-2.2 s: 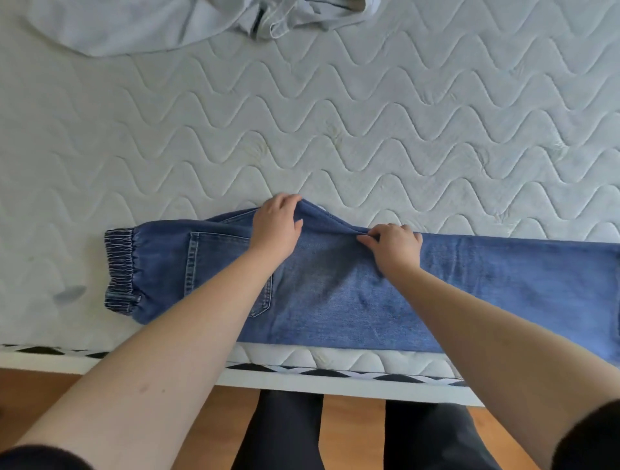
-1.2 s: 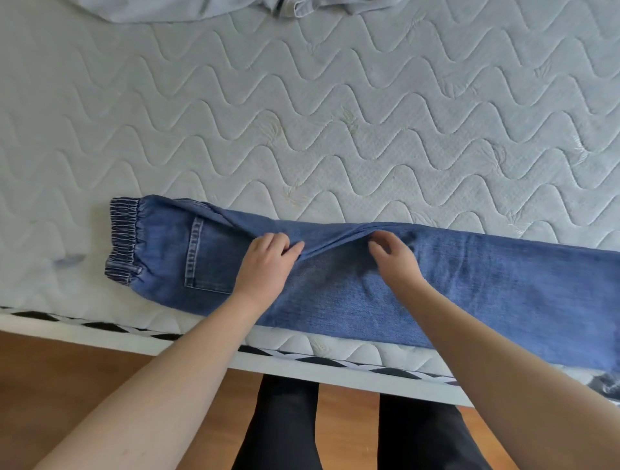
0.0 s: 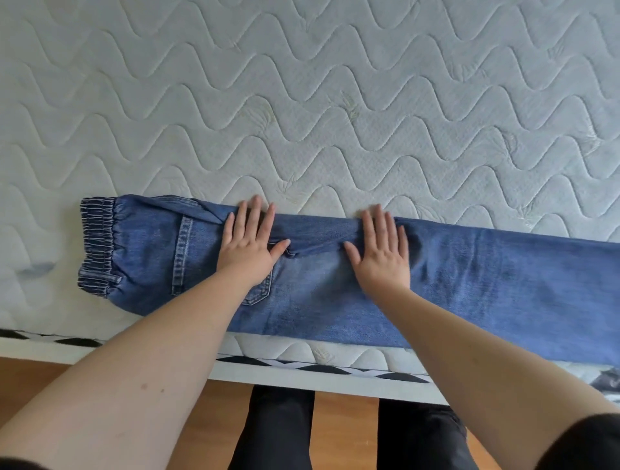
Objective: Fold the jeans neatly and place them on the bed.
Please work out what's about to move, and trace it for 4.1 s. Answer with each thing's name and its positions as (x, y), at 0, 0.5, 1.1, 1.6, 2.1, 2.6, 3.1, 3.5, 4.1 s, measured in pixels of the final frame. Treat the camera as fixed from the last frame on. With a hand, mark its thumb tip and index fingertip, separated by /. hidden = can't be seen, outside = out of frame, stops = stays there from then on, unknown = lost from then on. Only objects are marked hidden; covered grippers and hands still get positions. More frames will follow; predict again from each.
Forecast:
blue denim jeans: (354, 281) (354, 281) (354, 281) (386, 284) (420, 294) (355, 293) (299, 283) (286, 274) (294, 273)
left hand: (286, 236)/(265, 200) (293, 237)/(288, 201) (443, 279)/(458, 246) (468, 305)/(502, 266) (474, 300)/(502, 266) (374, 256)/(379, 222) (293, 276)/(290, 241) (284, 262)/(289, 245) (330, 295)/(302, 285)
right hand: (348, 242)/(370, 211) (411, 252)/(432, 223) (538, 302)/(570, 277) outside outside (537, 298)/(546, 258) (364, 276)/(366, 239) (316, 283)/(317, 259) (376, 290)/(358, 261)

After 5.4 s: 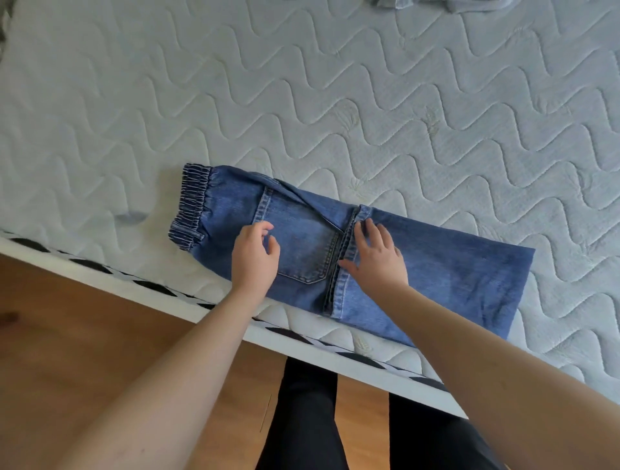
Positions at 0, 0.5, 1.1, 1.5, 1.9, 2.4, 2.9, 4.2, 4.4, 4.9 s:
blue denim jeans: (349, 260) (350, 261) (351, 271) (432, 299) (413, 282) (409, 288) (403, 279) (410, 290) (416, 292) (409, 291)
left hand: (271, 238)/(270, 227) (213, 204)/(196, 205) (264, 262)/(248, 206) (440, 299)/(473, 238) (492, 307)/(486, 261) (461, 276)/(459, 248) (463, 255)/(449, 239) (365, 251)/(343, 240) (370, 240)/(362, 216) (418, 261)/(432, 241)
right hand: (341, 256)/(360, 220) (339, 263)/(359, 219) (346, 259)/(358, 221) (433, 254)/(416, 243) (544, 287)/(510, 277) (488, 300)/(510, 281) (481, 287)/(531, 286) (471, 307)/(497, 304) (479, 303)/(530, 285) (457, 263)/(457, 259)

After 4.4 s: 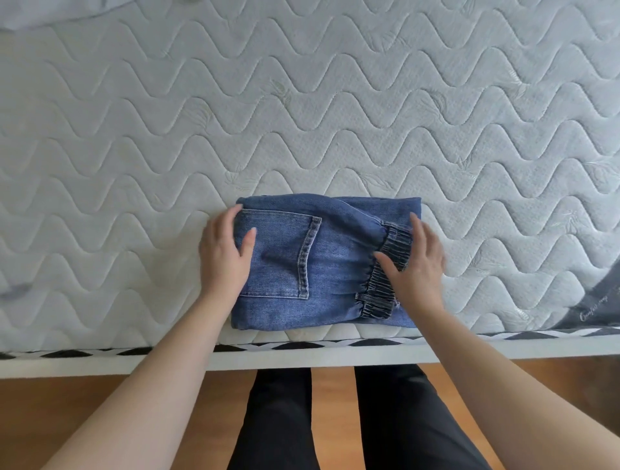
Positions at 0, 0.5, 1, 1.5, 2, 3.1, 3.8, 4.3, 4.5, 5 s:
blue denim jeans: (326, 262) (326, 264) (326, 263) (329, 263) (328, 263) (590, 376) hidden hidden hidden hidden
left hand: (252, 229)/(237, 208) (312, 232)/(319, 208) (324, 210)/(312, 209) (276, 227)/(275, 204) (270, 257)/(254, 244) (463, 375)/(378, 256) unknown
right hand: (378, 251)/(415, 216) (348, 220)/(351, 215) (371, 218)/(378, 217) (384, 241)/(422, 234) (370, 248)/(400, 240) outside unknown

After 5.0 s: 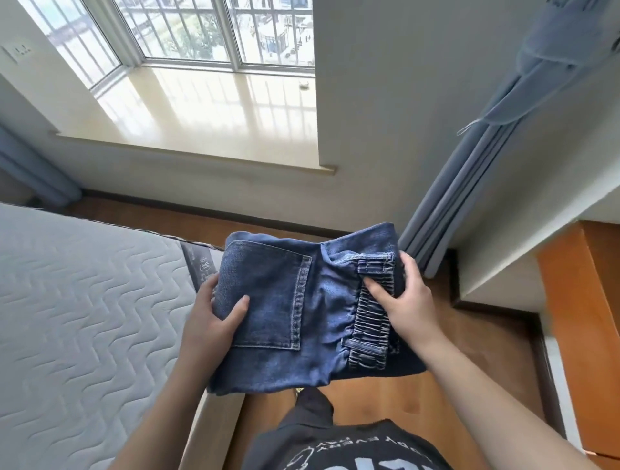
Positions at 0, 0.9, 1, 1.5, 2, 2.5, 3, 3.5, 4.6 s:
blue denim jeans: (315, 312) (298, 184) (298, 172) (270, 131) (208, 122) (164, 116) (130, 130) (65, 180) (47, 264)
left hand: (246, 300)/(229, 275) (250, 172)/(238, 157) (253, 157)/(240, 145) (232, 119)/(216, 119) (165, 120)/(148, 124) (125, 120)/(106, 119) (94, 139)/(75, 146) (23, 195)/(1, 205) outside
right hand: (364, 282)/(388, 252) (325, 151)/(340, 134) (324, 140)/(337, 124) (284, 98)/(287, 83) (213, 88)/(212, 73) (166, 86)/(163, 73) (121, 97)/(114, 90) (55, 147)/(51, 146) (57, 224)/(63, 229)

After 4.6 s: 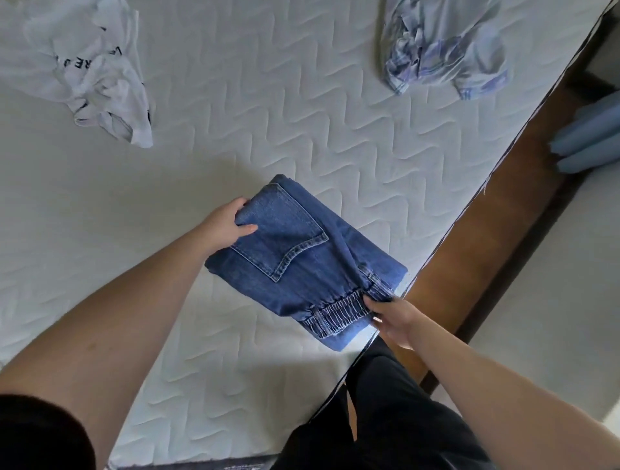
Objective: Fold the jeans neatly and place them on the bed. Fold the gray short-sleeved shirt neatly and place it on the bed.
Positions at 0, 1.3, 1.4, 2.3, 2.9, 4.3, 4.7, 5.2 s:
blue denim jeans: (305, 262) (297, 244) stops
left hand: (257, 228)/(253, 210) (279, 206)/(266, 187) (288, 234)/(270, 211) (326, 308)/(325, 298) outside/(249, 437) outside outside outside
right hand: (360, 301)/(360, 295) (338, 243)/(351, 219) (325, 237)/(329, 210) (352, 298)/(355, 276) (350, 453)/(353, 409) outside outside outside

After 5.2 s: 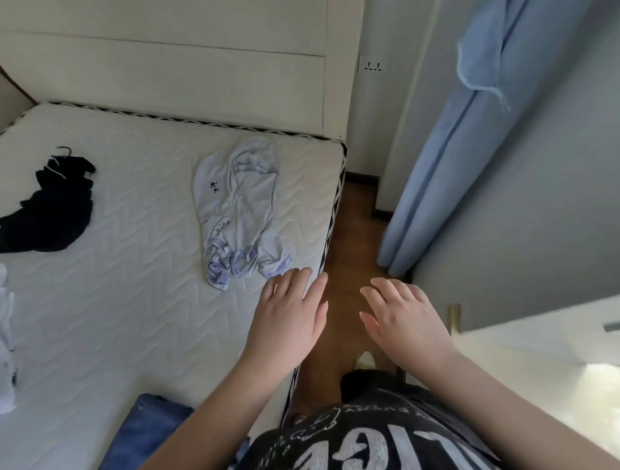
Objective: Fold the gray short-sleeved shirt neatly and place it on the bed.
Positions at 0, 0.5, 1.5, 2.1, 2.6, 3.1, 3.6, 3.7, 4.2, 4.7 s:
left hand: (319, 301)/(316, 276) (287, 228)/(281, 216) (231, 190)/(223, 179) (245, 148)/(239, 145) (246, 151)/(239, 144) (247, 156)/(241, 152) (241, 154)/(239, 159) (240, 162)/(235, 171) (248, 167)/(245, 172) (259, 167)/(257, 171)
right hand: (371, 323)/(375, 298) (330, 214)/(328, 198) (257, 156)/(253, 148) (265, 133)/(261, 130) (264, 144)/(260, 134) (269, 147)/(268, 146) (280, 149)/(274, 150) (287, 149)/(281, 148) (287, 154)/(278, 146) (265, 166)/(268, 177)

